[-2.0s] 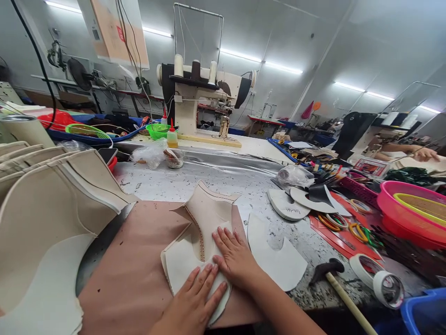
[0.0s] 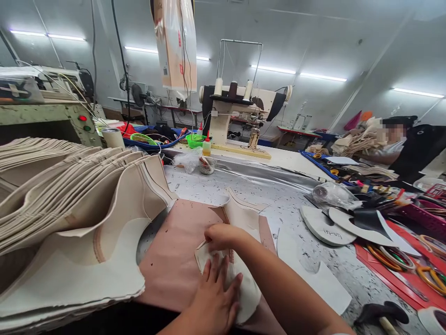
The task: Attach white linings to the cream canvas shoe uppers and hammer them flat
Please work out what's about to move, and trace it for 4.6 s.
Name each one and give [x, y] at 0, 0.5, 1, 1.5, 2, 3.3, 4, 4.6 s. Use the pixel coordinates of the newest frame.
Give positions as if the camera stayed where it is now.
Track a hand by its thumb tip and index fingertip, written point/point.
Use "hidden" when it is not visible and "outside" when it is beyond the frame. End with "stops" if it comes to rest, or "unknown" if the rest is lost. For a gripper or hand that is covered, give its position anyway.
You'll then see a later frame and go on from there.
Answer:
left hand: [232, 305]/[242, 275] [232, 307]/[241, 274] [231, 306]/[240, 276] [236, 310]/[239, 274] [226, 284]/[219, 253] [210, 275]/[220, 271] [214, 278]/[214, 269] [204, 277]/[207, 268]
right hand: [212, 253]/[207, 246] [208, 269]/[206, 264] [198, 263]/[198, 255] [218, 250]/[208, 241] [210, 237]/[210, 230] [208, 256]/[204, 260] [211, 258]/[204, 258] [207, 274]/[200, 254]

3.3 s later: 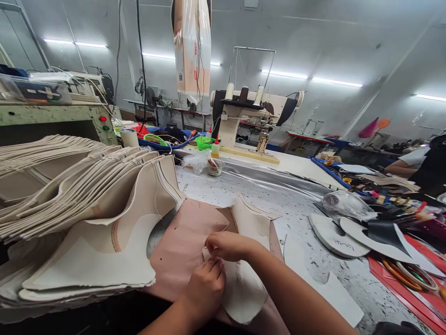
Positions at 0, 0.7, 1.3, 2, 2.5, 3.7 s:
left hand: [218, 272]/[226, 269] [221, 275]/[221, 267] [211, 274]/[214, 265] [212, 273]/[215, 261] [239, 291]/[233, 257] [215, 332]/[254, 320]
right hand: [216, 253]/[211, 257] [218, 256]/[211, 256] [214, 271]/[208, 251] [217, 282]/[213, 254] [247, 291]/[243, 267] [252, 298]/[246, 252]

